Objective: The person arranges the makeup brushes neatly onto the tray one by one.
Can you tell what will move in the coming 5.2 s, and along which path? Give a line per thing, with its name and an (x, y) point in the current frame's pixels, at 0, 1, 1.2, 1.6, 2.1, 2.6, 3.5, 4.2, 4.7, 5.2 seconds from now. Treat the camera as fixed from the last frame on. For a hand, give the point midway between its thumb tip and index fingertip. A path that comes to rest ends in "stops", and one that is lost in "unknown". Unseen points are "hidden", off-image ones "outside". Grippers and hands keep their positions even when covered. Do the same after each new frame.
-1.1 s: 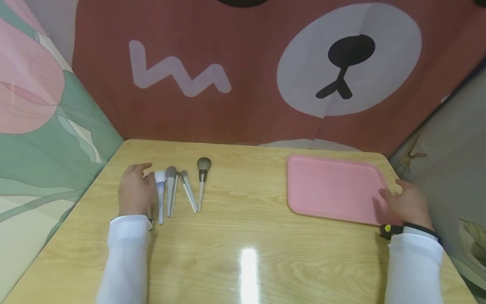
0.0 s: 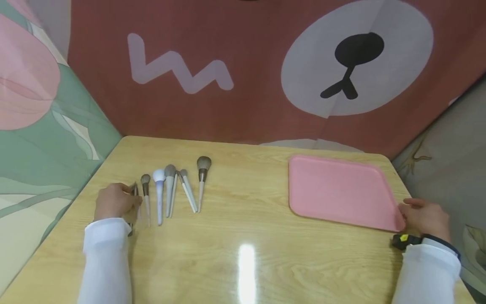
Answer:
pink rectangular tray: (342, 192) (336, 191) (332, 190) (323, 189) (319, 188) (309, 187) (301, 187) (292, 186) (288, 186) (283, 186)
right hand: (406, 205) (395, 208) (391, 205) (380, 201) (374, 199) (364, 201) (354, 199) (345, 199) (341, 199) (336, 198)

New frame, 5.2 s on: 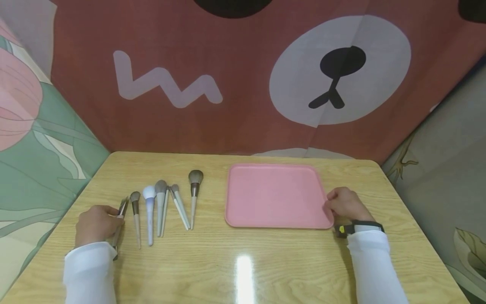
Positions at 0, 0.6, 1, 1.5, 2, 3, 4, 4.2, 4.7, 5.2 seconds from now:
pink rectangular tray: (277, 196) (272, 196) (269, 196) (269, 196) (269, 195) (260, 198) stops
angled dark-bristled makeup brush: (119, 220) (119, 219) (119, 219) (120, 215) (156, 200) (208, 190) (215, 195) stops
left hand: (119, 219) (119, 218) (120, 217) (122, 212) (159, 197) (212, 186) (219, 191) (219, 193) stops
right hand: (329, 205) (325, 204) (322, 205) (321, 205) (322, 206) (312, 205) stops

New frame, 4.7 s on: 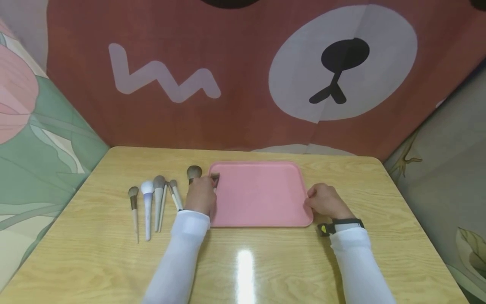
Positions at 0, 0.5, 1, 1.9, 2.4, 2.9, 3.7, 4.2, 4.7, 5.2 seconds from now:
small round brown makeup brush: (135, 214) (135, 214) (135, 214) (135, 214) (134, 213) (129, 209) (124, 208) stops
left hand: (215, 189) (215, 191) (215, 189) (170, 182) (135, 208) (127, 206) (122, 205) stops

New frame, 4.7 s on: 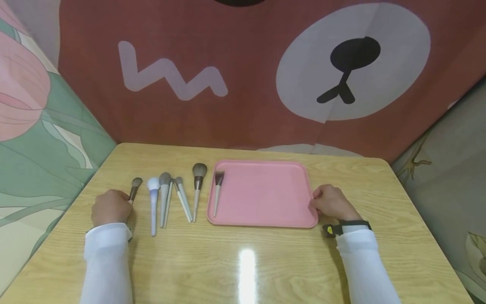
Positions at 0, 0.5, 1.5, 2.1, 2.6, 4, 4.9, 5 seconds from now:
small round brown makeup brush: (129, 204) (129, 205) (134, 194) (162, 186) (185, 182) (220, 183) (230, 191) (230, 191)
left hand: (127, 202) (127, 202) (134, 196) (161, 187) (185, 183) (223, 185) (230, 187) (229, 186)

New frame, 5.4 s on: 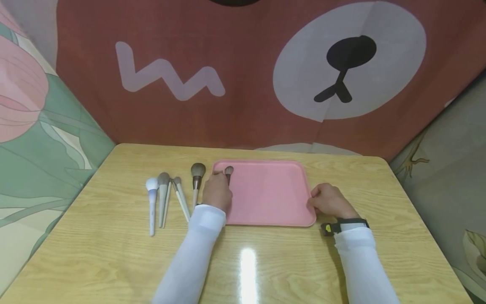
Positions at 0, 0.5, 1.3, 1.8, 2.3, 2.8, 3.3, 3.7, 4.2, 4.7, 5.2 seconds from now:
left hand: (226, 185) (227, 185) (226, 187) (223, 183) (200, 177) (156, 182) (149, 199) (150, 202) (144, 202) (144, 203) (142, 206)

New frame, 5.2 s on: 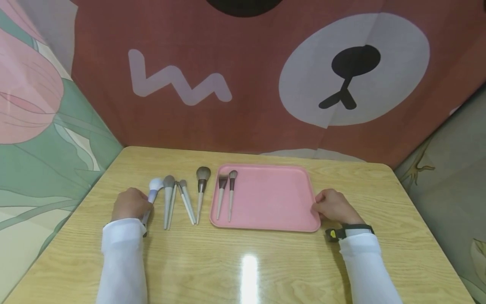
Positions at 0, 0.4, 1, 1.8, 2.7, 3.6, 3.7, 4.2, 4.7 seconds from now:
lavender makeup brush with white bristles: (150, 206) (149, 204) (148, 204) (148, 203) (147, 204) (145, 200) (145, 199) (171, 186) (213, 185)
left hand: (148, 207) (147, 207) (147, 203) (145, 205) (144, 207) (144, 202) (145, 200) (173, 187) (214, 189)

